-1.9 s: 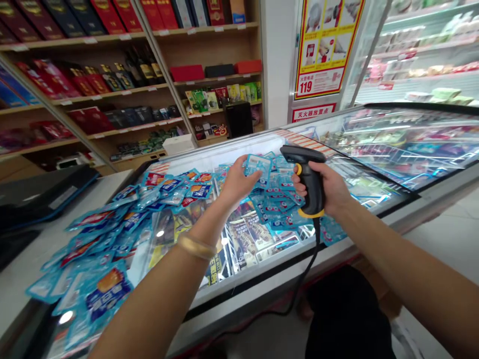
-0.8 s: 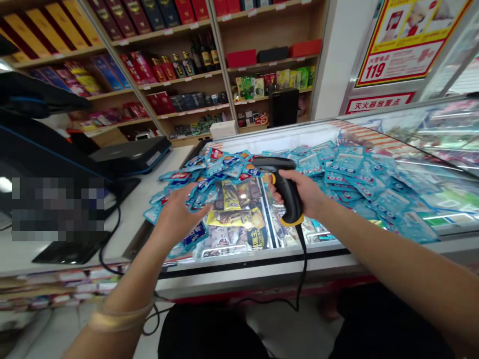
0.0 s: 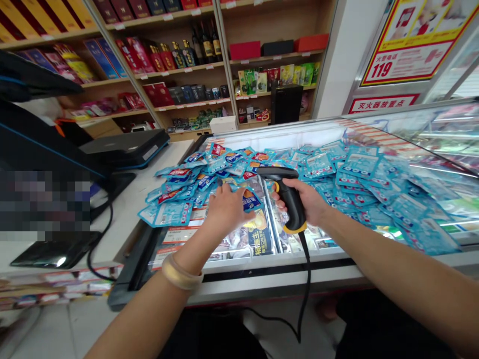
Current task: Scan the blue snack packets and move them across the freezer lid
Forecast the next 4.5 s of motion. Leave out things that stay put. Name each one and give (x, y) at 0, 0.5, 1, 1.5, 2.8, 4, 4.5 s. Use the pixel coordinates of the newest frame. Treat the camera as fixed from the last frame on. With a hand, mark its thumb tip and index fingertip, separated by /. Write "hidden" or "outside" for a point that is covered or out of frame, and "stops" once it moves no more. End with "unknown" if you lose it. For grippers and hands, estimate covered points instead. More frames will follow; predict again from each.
black and yellow barcode scanner: (289, 197) (292, 193) (292, 196) (290, 199) (431, 183) (294, 196) (297, 195)
blue snack packet: (249, 200) (232, 175) (240, 177) (246, 180) (373, 155) hidden hidden
blue snack packet: hidden hidden hidden hidden (244, 186) (238, 191) (231, 175)
left hand: (252, 213)/(244, 192) (226, 175)/(229, 175) (244, 180)/(232, 176) (251, 184)/(240, 183) (363, 164)/(357, 154) (239, 203)/(234, 181) (238, 177)/(229, 171)
right hand: (280, 181)/(276, 189) (284, 177)/(278, 184) (283, 179)/(277, 187) (281, 182)/(274, 191) (430, 163)/(414, 170) (286, 179)/(280, 186) (289, 177)/(283, 186)

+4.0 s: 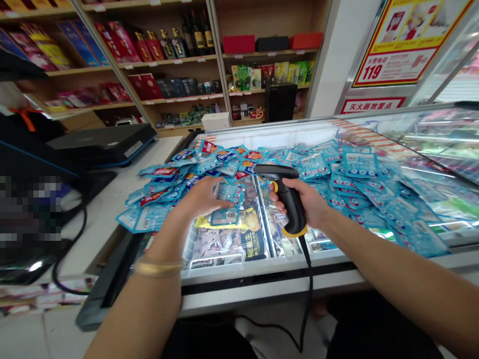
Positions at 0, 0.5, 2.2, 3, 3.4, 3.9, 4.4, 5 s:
black and yellow barcode scanner: (289, 198) (292, 198) (421, 178) (302, 186) (286, 201) (288, 200) (288, 204) (300, 195)
blue snack packet: (230, 192) (222, 176) (338, 151) hidden hidden hidden hidden hidden
blue snack packet: (223, 215) (223, 215) (223, 215) (223, 215) (229, 208) (243, 187) (245, 188) (252, 176)
left hand: (231, 205)/(226, 181) (230, 178)/(220, 172) (328, 160)/(324, 144) (243, 190)/(239, 180) (231, 216)/(232, 197) (246, 185)/(236, 180) (251, 189)/(239, 183) (258, 177)/(244, 171)
right hand: (281, 181)/(274, 188) (284, 179)/(277, 188) (419, 157)/(403, 164) (294, 167)/(287, 175) (277, 184)/(271, 191) (281, 182)/(273, 189) (278, 185)/(271, 194) (292, 175)/(284, 184)

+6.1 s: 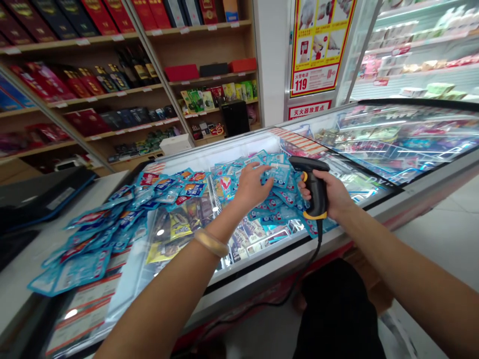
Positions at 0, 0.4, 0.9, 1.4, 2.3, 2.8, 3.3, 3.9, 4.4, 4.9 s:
black and yellow barcode scanner: (314, 186) (300, 182) (204, 211) (210, 217) (208, 217) (209, 217) (226, 203) (293, 170) (265, 177) (223, 203)
blue snack packet: (278, 176) (250, 177) hidden hidden hidden hidden hidden hidden hidden hidden
blue snack packet: hidden hidden (145, 199) (150, 204) (178, 205) (178, 207) (197, 194) (264, 173) hidden hidden
left hand: (271, 178)/(271, 169) (221, 188)/(223, 180) (149, 202)/(142, 191) (151, 206)/(155, 198) (179, 211)/(176, 200) (179, 210)/(182, 206) (201, 195)/(203, 194) (260, 178)/(257, 164) (212, 179)/(212, 168) (194, 219)/(198, 204)
right hand: (310, 172)/(304, 177) (293, 168)/(288, 173) (194, 197)/(192, 205) (200, 203)/(198, 211) (198, 203)/(196, 211) (199, 203)/(198, 211) (217, 186)/(213, 194) (288, 156)/(285, 161) (259, 161)/(254, 168) (214, 189)/(210, 196)

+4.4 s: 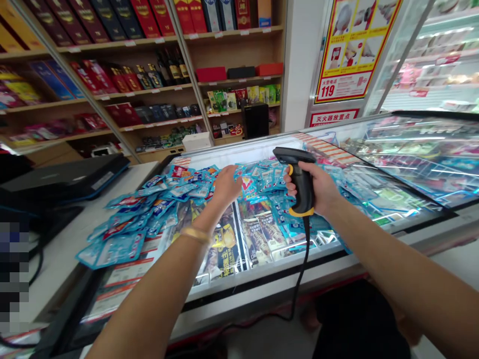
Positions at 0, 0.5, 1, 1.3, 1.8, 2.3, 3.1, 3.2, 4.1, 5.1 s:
black and yellow barcode scanner: (301, 181) (253, 202) (255, 205) (254, 206) (253, 210) (253, 206) (344, 180) (344, 180) (244, 213) (245, 215)
blue snack packet: hidden (216, 203) (201, 194) (213, 197) (215, 199) (214, 196) (297, 169) (296, 169) hidden hidden
left hand: (239, 177)/(239, 167) (218, 214)/(222, 200) (197, 191)/(202, 190) (211, 197)/(203, 194) (215, 202)/(206, 200) (214, 198)/(204, 189) (293, 175)/(294, 169) (291, 174)/(291, 167) (197, 207)/(185, 196) (201, 201)/(200, 200)
right hand: (296, 164)/(289, 170) (245, 187)/(241, 193) (247, 190)/(244, 197) (246, 192)/(243, 200) (243, 195)/(239, 204) (244, 190)/(240, 198) (340, 165)/(334, 170) (340, 164)/(334, 170) (234, 199)/(231, 206) (235, 201)/(232, 209)

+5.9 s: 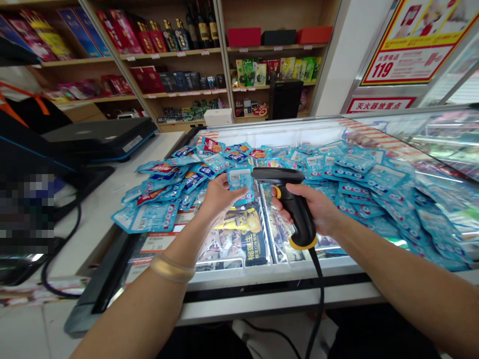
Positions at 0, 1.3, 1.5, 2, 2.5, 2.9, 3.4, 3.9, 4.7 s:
black and yellow barcode scanner: (296, 206) (421, 168) (443, 175) (404, 172) (278, 186) (287, 187) (286, 192) (284, 194) (417, 149)
blue snack packet: (240, 185) (329, 151) (352, 161) hidden hidden hidden hidden hidden hidden
blue snack packet: hidden hidden hidden hidden hidden (223, 163) (241, 175) (241, 176) (346, 149)
left hand: (253, 190)/(243, 180) (334, 151)/(317, 130) (350, 166)/(348, 154) (292, 156)/(291, 148) (225, 173)/(217, 162) (224, 164)/(225, 159) (243, 180)/(237, 165) (244, 181)/(238, 170) (347, 148)/(336, 129)
right hand: (284, 188)/(274, 195) (422, 143)/(405, 151) (441, 152)/(426, 160) (405, 145)/(385, 154) (268, 168)/(265, 176) (278, 169)/(272, 176) (275, 173)/(269, 182) (274, 174)/(268, 186) (419, 125)/(402, 137)

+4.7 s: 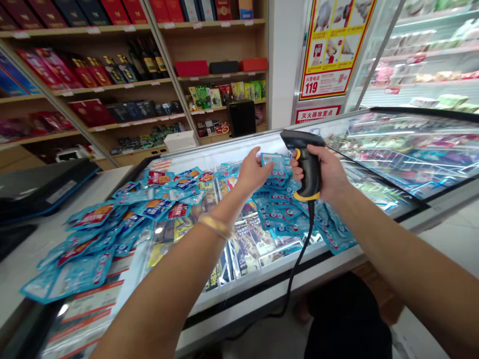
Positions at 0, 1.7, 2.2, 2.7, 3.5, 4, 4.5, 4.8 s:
black and yellow barcode scanner: (307, 164) (232, 212) (230, 214) (228, 216) (287, 163) (303, 166) (253, 182) (237, 195)
blue snack packet: hidden (153, 198) (188, 202) (191, 203) (245, 159) (269, 167) hidden hidden
left hand: (273, 165)/(264, 150) (137, 196)/(144, 203) (190, 211)/(182, 199) (192, 212)/(185, 200) (238, 162)/(237, 154) (266, 170)/(267, 166) (217, 169)/(213, 160) (213, 180)/(208, 173)
right hand: (302, 146)/(296, 155) (223, 197)/(218, 204) (222, 198)/(217, 205) (216, 200)/(216, 208) (282, 145)/(277, 153) (300, 149)/(295, 155) (246, 163)/(242, 170) (230, 180)/(225, 186)

